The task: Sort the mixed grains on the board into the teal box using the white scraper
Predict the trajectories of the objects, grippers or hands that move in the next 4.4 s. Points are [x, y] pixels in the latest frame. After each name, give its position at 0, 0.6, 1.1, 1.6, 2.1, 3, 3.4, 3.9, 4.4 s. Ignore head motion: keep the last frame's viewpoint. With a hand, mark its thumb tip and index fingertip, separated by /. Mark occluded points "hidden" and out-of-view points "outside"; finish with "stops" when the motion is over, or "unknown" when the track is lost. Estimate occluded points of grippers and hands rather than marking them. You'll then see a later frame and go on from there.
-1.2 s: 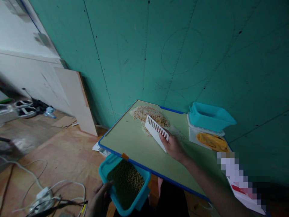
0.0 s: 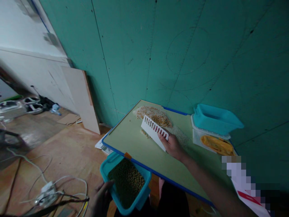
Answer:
white slotted scraper: [154, 131] [150, 133] [148, 135] [146, 137] [146, 139] [162, 152] [158, 154] [146, 162] [145, 142]
right hand: [158, 134]/[154, 130] [155, 134]/[150, 132] [153, 136]/[148, 134] [152, 138]/[147, 136] [152, 140]/[148, 138] [169, 157]/[162, 152] [165, 159]/[159, 153] [153, 166]/[145, 159] [151, 146]/[146, 142]

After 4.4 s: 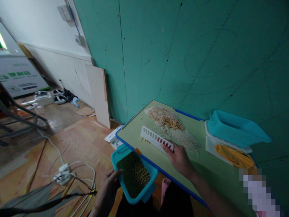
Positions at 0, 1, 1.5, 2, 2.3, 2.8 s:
white slotted scraper: [157, 140] [150, 155] [147, 156] [138, 153] [138, 132] [160, 130]
right hand: [163, 145]/[158, 140] [158, 162]/[149, 155] [154, 164]/[146, 156] [148, 164]/[136, 150] [139, 146]/[130, 134] [169, 142]/[157, 131]

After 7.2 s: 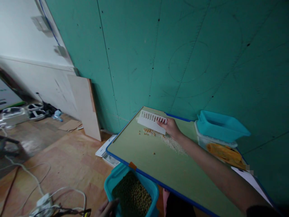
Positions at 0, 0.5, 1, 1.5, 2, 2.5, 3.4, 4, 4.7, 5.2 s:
white slotted scraper: [152, 121] [147, 128] [148, 136] [168, 147] [178, 186] [157, 160] [164, 140] [152, 127] [148, 128] [146, 131]
teal box holding beans: hidden hidden [129, 197] [134, 204] [138, 204] [131, 199] [134, 198] [132, 199] stops
mixed soybeans and rice: [156, 131] [159, 121] [157, 123] [161, 129] [161, 129] [162, 130] [163, 127] [159, 120] [158, 120] [158, 122]
right hand: [155, 122]/[155, 121] [150, 129]/[151, 130] [151, 137]/[151, 137] [174, 150]/[173, 152] [187, 196]/[176, 186] [167, 168]/[158, 162] [169, 146]/[166, 144] [155, 128]/[156, 129] [151, 128]/[151, 129] [149, 131]/[149, 132]

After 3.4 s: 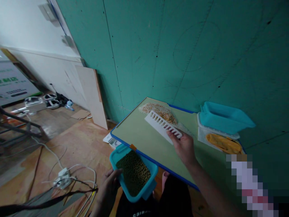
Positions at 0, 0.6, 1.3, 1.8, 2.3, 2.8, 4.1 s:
white slotted scraper: [163, 127] [153, 115] [149, 116] [147, 119] [145, 123] [157, 129] [157, 133]
mixed soybeans and rice: [163, 115] [160, 109] [159, 109] [158, 111] [158, 112] [159, 114] [159, 114]
right hand: [167, 131]/[165, 130] [156, 117]/[156, 118] [152, 117]/[152, 117] [149, 119]/[150, 120] [148, 123]/[149, 123] [160, 130]/[160, 132] [162, 136]/[159, 135]

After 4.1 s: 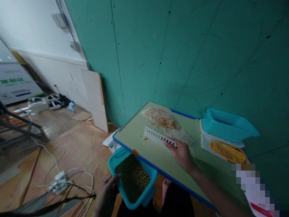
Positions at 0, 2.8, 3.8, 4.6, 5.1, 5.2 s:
white slotted scraper: [160, 139] [158, 116] [152, 118] [150, 120] stops
mixed soybeans and rice: [163, 119] [157, 125] [172, 125] stops
right hand: [165, 142]/[162, 140] [163, 117]/[162, 115] [155, 118]/[155, 115] [154, 119]/[154, 116] stops

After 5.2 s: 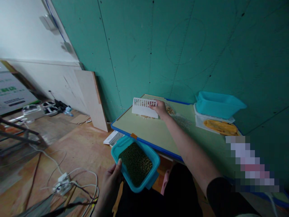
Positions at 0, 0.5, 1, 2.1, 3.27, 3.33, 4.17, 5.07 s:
white slotted scraper: [145, 108] [143, 110] [143, 110] [143, 112] [175, 121] [178, 123] [165, 134] [160, 125]
teal box holding beans: [135, 163] [135, 163] [135, 163] [135, 163] [136, 164] [137, 163] [141, 158] [139, 160]
mixed soybeans and rice: [168, 110] [167, 109] [167, 109] [166, 107] [153, 106] [153, 106] [157, 108] [155, 108]
left hand: [121, 159]/[121, 174] [121, 159]/[122, 173] [121, 159]/[120, 174] [122, 159]/[122, 173] [128, 163]/[128, 166] [128, 163]/[129, 165] [131, 157]/[133, 165] [127, 158]/[128, 165]
right hand: [148, 106]/[148, 104] [145, 107]/[147, 105] [146, 108]/[147, 106] [147, 109]/[148, 107] [181, 120]/[182, 120] [184, 123]/[185, 123] [172, 136]/[170, 135] [165, 125]/[164, 124]

